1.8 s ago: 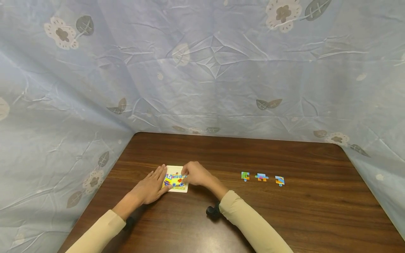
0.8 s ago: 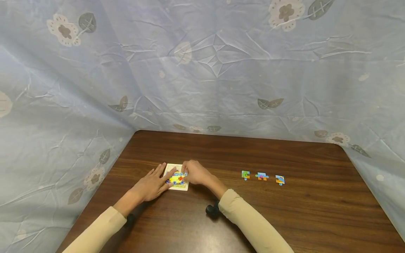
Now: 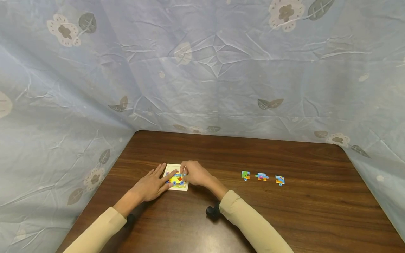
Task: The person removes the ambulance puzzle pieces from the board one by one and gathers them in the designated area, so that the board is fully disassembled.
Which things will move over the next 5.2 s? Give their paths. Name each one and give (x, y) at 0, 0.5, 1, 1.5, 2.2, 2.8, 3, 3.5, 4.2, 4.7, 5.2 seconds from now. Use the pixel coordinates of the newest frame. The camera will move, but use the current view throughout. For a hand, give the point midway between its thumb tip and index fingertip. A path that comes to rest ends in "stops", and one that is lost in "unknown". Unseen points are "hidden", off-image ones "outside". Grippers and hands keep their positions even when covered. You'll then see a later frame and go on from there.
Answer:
yellow puzzle piece with red mark and blue window: (182, 178) (182, 177) (182, 176) (192, 172) (226, 167) (252, 170) (261, 172) (272, 182) (281, 192) stops
right hand: (182, 176) (183, 177) (182, 178) (193, 172) (228, 165) (254, 168) (263, 170) (275, 180) (284, 190) stops

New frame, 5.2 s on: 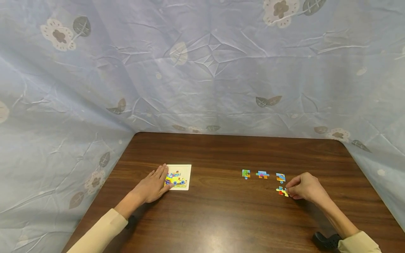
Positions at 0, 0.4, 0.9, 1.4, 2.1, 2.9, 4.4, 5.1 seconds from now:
right hand: (286, 189) (286, 189) (286, 189) (283, 175) (221, 160) (179, 175) (176, 175) (176, 173)

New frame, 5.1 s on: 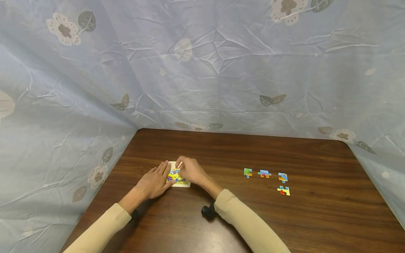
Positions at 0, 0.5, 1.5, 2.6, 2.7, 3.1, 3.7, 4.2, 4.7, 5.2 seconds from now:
yellow cross-shaped puzzle piece with blue stripe: (177, 174) (177, 170) (198, 163) (261, 179) (262, 180) (267, 184) (267, 186) (266, 188) stops
right hand: (178, 170) (178, 166) (201, 161) (262, 176) (264, 177) (269, 181) (270, 183) (270, 185) stops

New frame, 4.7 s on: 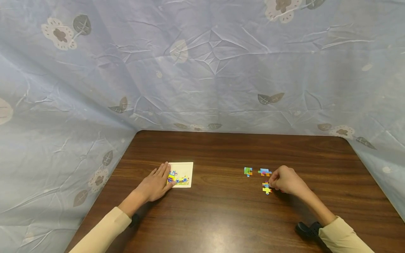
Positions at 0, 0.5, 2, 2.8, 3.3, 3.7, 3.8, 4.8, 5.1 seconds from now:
right hand: (269, 185) (268, 185) (206, 161) (176, 173) stops

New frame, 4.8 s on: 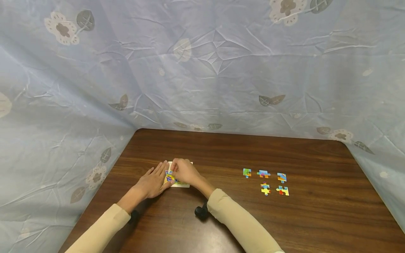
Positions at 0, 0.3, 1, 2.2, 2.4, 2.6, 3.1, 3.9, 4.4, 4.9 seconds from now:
puzzle piece with blue medical star: (170, 174) (170, 172) (171, 168) (207, 167) (217, 168) (224, 169) (241, 174) (249, 184) stops
right hand: (173, 172) (173, 172) (174, 167) (209, 165) (220, 166) (226, 168) (243, 174) (251, 182) (252, 183) (253, 185)

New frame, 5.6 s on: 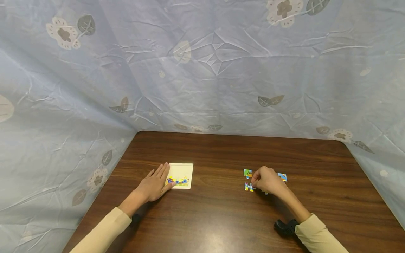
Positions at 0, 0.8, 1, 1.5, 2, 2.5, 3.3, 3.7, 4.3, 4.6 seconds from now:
right hand: (253, 185) (242, 166) (228, 161) (196, 166) (185, 176) (182, 180) (184, 182) (184, 181) (186, 179) (185, 177)

